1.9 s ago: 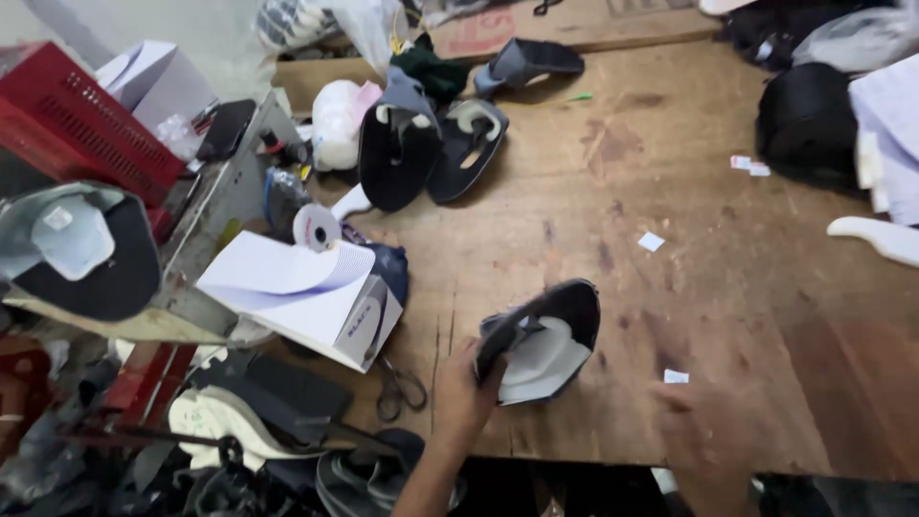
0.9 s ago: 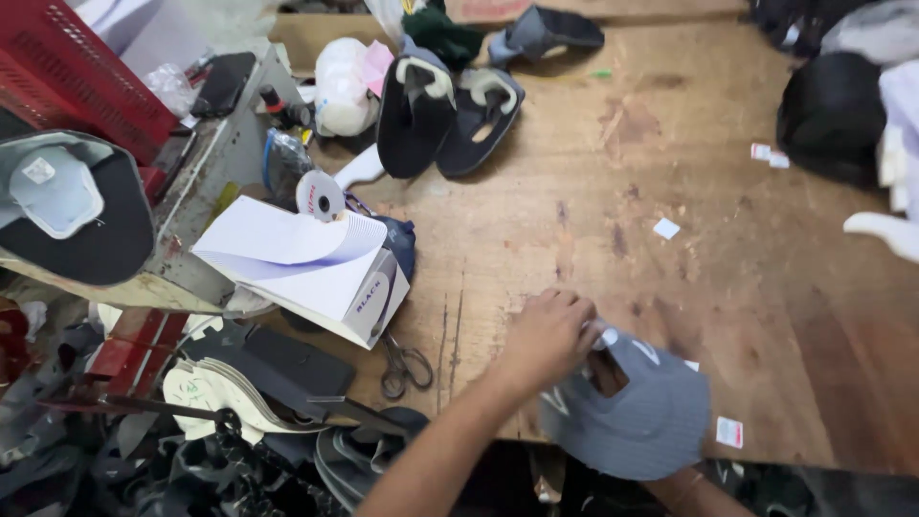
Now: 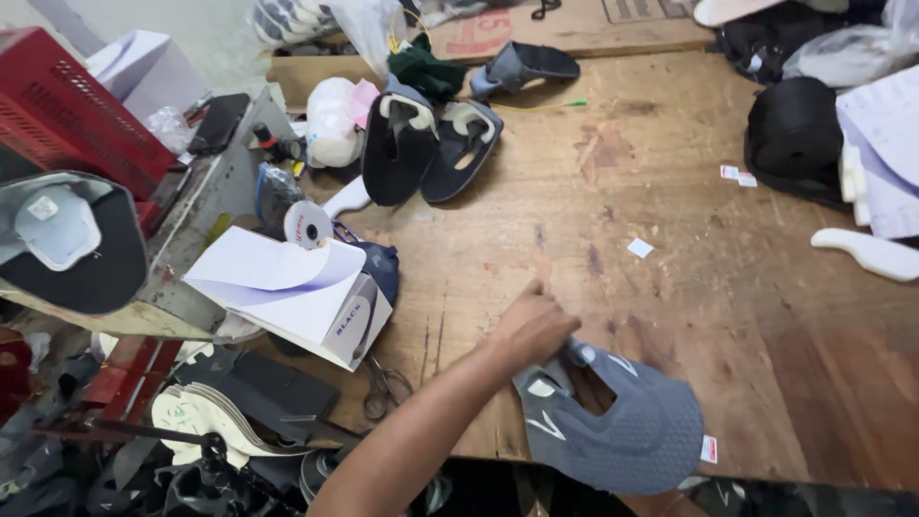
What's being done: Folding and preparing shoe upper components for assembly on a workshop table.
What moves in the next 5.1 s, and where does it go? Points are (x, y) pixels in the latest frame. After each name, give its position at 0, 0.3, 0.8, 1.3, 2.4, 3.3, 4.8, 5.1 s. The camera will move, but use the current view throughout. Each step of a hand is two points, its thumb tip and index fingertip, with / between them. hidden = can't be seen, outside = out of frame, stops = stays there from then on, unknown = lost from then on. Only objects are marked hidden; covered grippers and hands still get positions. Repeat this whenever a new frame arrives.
grey shoe upper with black lining: (610, 416) (598, 394) (548, 303) (538, 291) (546, 319) (560, 334) (544, 372) (556, 380)
left hand: (558, 327)/(565, 325) (576, 323)/(583, 293) (559, 385)/(561, 372) (562, 318)/(558, 311) (551, 380)/(539, 353) (560, 345)/(555, 350) (550, 441)/(570, 386) (559, 425)/(561, 357)
right hand: (603, 468)/(609, 436) (573, 414)/(578, 380) (539, 388)/(543, 358) (539, 392)/(545, 355) (536, 402)/(551, 370) (542, 438)/(557, 395) (565, 413)/(575, 375) (545, 398)/(530, 358)

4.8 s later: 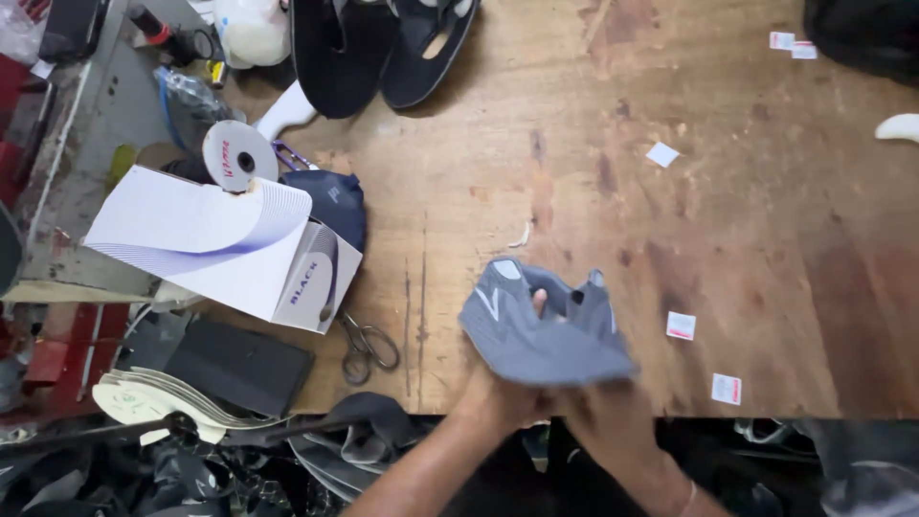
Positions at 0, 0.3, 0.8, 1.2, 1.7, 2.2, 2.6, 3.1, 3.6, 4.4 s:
grey shoe upper with black lining: (546, 325) (561, 337) (543, 305) (548, 298) (582, 274) (585, 277) (585, 271) (608, 262) (588, 263) (576, 279)
left hand: (556, 399)/(577, 340) (565, 385)/(566, 310) (566, 350)/(570, 305) (579, 314)/(552, 284) (553, 277)/(547, 261) (552, 276)/(547, 267) (556, 272)/(550, 263) (575, 299)/(572, 291) (557, 296)/(558, 266) (585, 344)/(573, 316)
right hand: (571, 369)/(582, 326) (549, 357)/(530, 317) (602, 341)/(631, 311) (639, 353)/(647, 322) (586, 342)/(566, 303) (586, 348)/(556, 318) (575, 328)/(558, 296) (636, 282)/(625, 268) (598, 291)/(572, 285) (565, 297)/(548, 274)

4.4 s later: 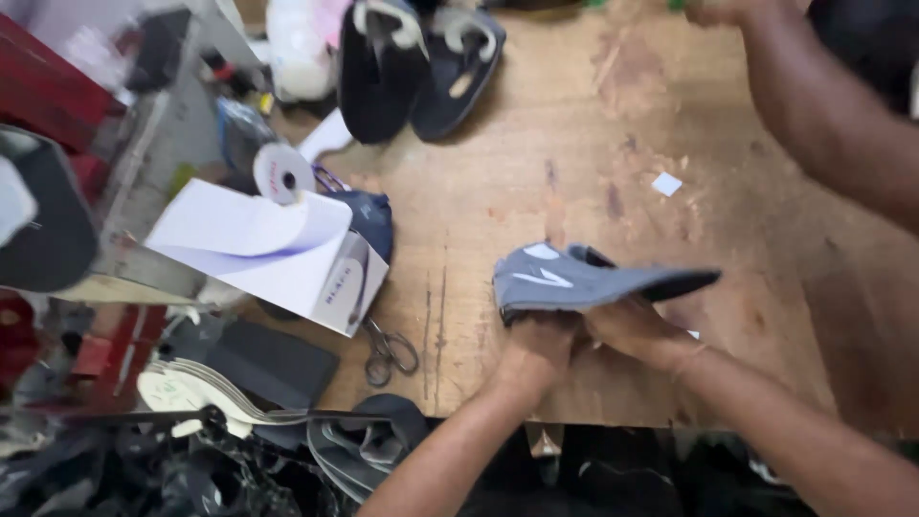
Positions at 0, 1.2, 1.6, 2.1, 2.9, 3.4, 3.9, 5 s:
grey shoe upper with black lining: (589, 283) (610, 283) (563, 303) (547, 304) (535, 301) (557, 296) (544, 308) (589, 274)
left hand: (596, 344)/(585, 318) (544, 328)/(546, 286) (538, 333)/(537, 344) (560, 311)/(562, 272) (564, 322)/(566, 280) (564, 292)/(570, 264) (561, 296)/(569, 276) (563, 415)/(542, 388)
right hand: (578, 298)/(562, 277) (553, 351)/(550, 303) (544, 349)/(555, 309) (573, 338)/(581, 319) (585, 319)/(579, 297) (580, 331)/(582, 299) (556, 346)/(569, 299) (604, 287)/(598, 270)

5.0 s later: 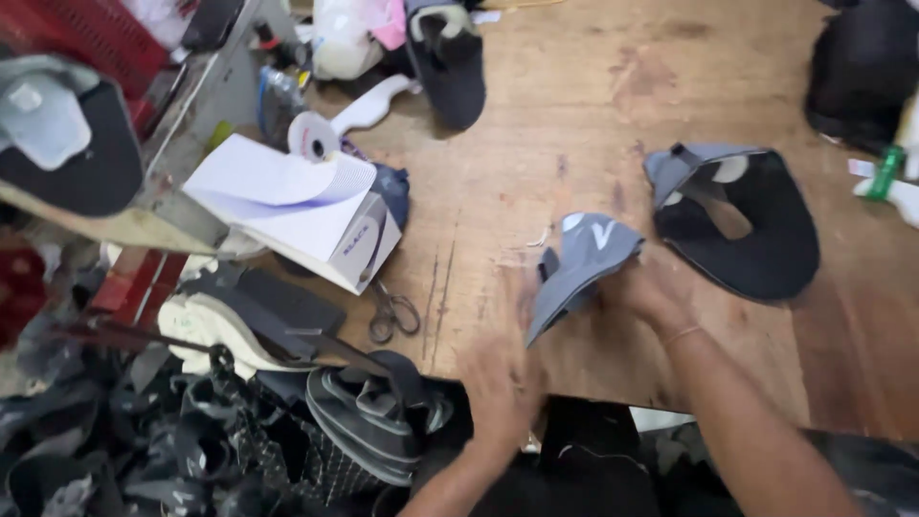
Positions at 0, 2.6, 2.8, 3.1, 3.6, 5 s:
grey shoe upper with black lining: (582, 266) (573, 113) stops
grey shoe upper with black lining: (447, 63) (438, 23) (473, 13) (529, 250) (548, 315) (514, 267)
right hand: (594, 278)/(590, 262) (475, 97)/(469, 73) (525, 26)/outside (639, 289)/(636, 247) (531, 339)/(539, 304) (564, 329)/(555, 306)

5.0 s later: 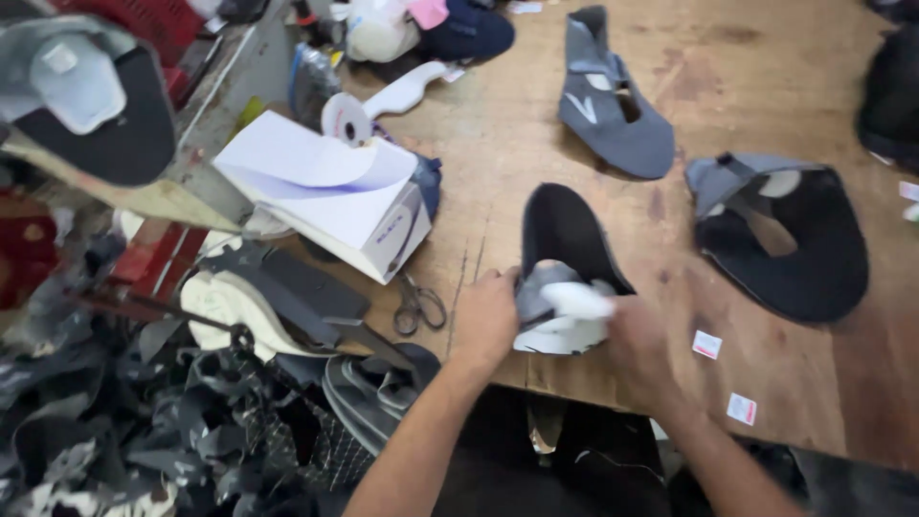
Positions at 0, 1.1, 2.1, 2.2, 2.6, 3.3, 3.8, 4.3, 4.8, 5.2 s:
grey shoe upper with black lining: (567, 266) (584, 291) (606, 370) (609, 360) (622, 384) (537, 248) (561, 249) (538, 263) (563, 274) (558, 268)
left hand: (508, 292)/(520, 271) (539, 325)/(549, 291) (583, 285)/(581, 277) (587, 280)/(580, 274) (600, 253)/(579, 254) (580, 287)/(577, 282) (584, 291)/(584, 292) (546, 338)/(534, 297) (568, 285)/(571, 284) (565, 288)/(563, 289)
right hand: (597, 332)/(590, 308) (574, 355)/(562, 328) (570, 360)/(565, 313) (569, 359)/(566, 310) (586, 371)/(573, 335) (547, 334)/(556, 299) (548, 335)/(553, 293) (542, 331)/(554, 312) (555, 337)/(567, 307) (554, 373)/(568, 329)

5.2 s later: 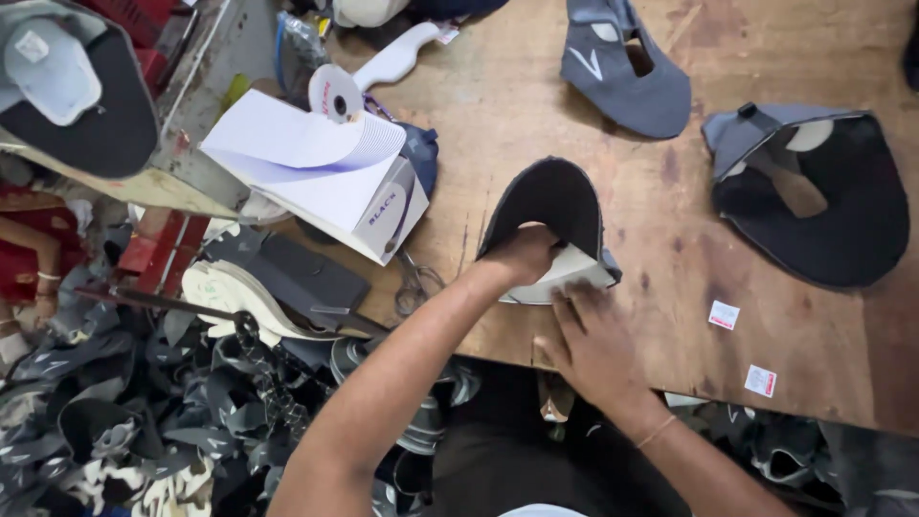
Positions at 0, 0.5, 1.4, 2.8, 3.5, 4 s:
grey shoe upper with black lining: (549, 227) (545, 234) (548, 242) (555, 256) (550, 265) (547, 266)
left hand: (559, 247)/(557, 247) (560, 250)/(553, 253) (559, 258)/(548, 268) (558, 302)/(564, 244) (553, 296)/(548, 242) (559, 321)/(550, 253)
right hand: (541, 337)/(556, 291) (525, 326)/(545, 275) (530, 318)/(549, 273) (579, 250)/(591, 238) (542, 296)/(527, 244) (556, 325)/(574, 265)

